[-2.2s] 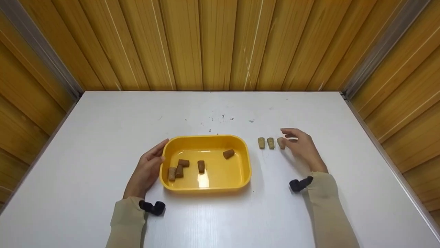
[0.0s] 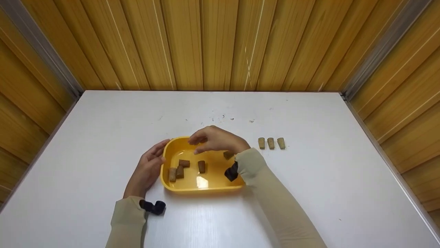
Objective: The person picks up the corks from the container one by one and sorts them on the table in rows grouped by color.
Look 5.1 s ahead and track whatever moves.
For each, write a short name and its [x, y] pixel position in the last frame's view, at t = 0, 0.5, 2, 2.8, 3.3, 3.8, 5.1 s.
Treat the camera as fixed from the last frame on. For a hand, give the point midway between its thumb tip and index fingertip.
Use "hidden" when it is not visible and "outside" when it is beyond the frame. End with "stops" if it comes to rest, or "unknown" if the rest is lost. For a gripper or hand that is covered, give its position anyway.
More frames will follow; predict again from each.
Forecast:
light tan cork: [173, 175] [173, 175] [173, 176] [172, 175] [174, 168] [178, 163] [197, 146]
right hand: [195, 150] [181, 164] [176, 179] [177, 178] [179, 173] [183, 169] [200, 149]

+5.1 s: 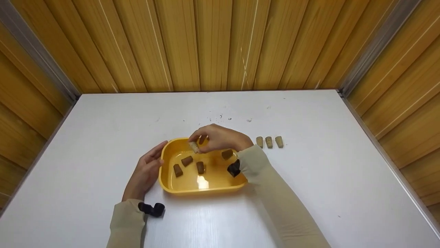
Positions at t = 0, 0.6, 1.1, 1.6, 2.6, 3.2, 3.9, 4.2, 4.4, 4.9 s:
light tan cork: [195, 147] [216, 137] [237, 134] [257, 133] [284, 138] [290, 141] stops
right hand: [198, 150] [221, 139] [240, 137] [261, 136] [289, 139] [295, 142] stops

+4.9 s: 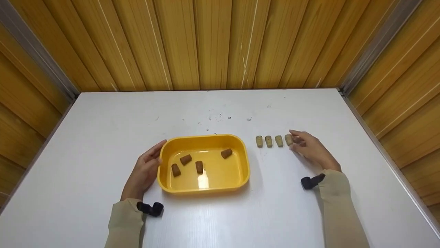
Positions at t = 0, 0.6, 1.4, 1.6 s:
right hand: [295, 140] [295, 137] [278, 131] [271, 130]

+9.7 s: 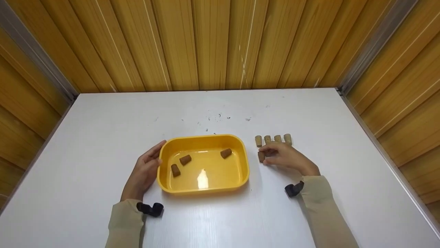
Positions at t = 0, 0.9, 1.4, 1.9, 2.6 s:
right hand: [265, 159] [265, 159] [266, 156] [265, 150] [257, 145]

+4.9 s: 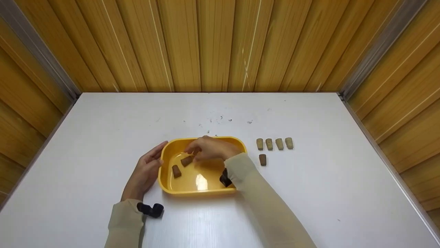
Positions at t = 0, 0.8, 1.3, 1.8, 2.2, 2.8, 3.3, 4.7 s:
dark brown cork: [186, 161] [186, 163] [186, 164] [191, 161] [197, 154] [218, 137] [234, 132] [268, 148]
right hand: [193, 160] [187, 166] [187, 168] [194, 165] [200, 158] [220, 142] [235, 136] [271, 152]

